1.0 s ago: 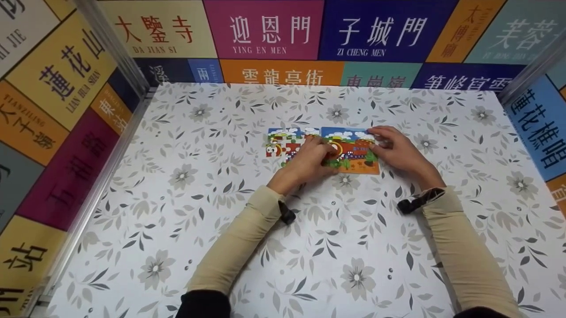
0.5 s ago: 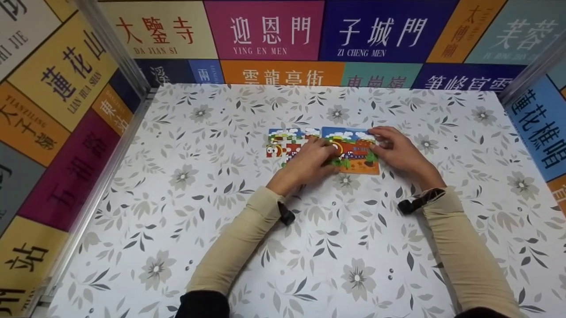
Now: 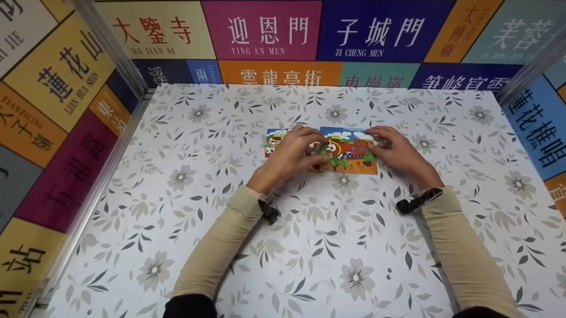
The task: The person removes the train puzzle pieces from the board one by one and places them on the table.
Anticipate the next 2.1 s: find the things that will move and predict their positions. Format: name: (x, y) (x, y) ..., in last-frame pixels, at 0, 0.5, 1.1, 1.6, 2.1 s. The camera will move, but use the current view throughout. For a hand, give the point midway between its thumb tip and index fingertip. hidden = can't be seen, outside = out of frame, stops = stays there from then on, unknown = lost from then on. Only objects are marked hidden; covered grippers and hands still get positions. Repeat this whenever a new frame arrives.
green and orange train puzzle piece: (322, 151) (299, 147) (281, 150) (277, 154) (272, 165)
left hand: (334, 147) (311, 143) (296, 146) (291, 152) (284, 167)

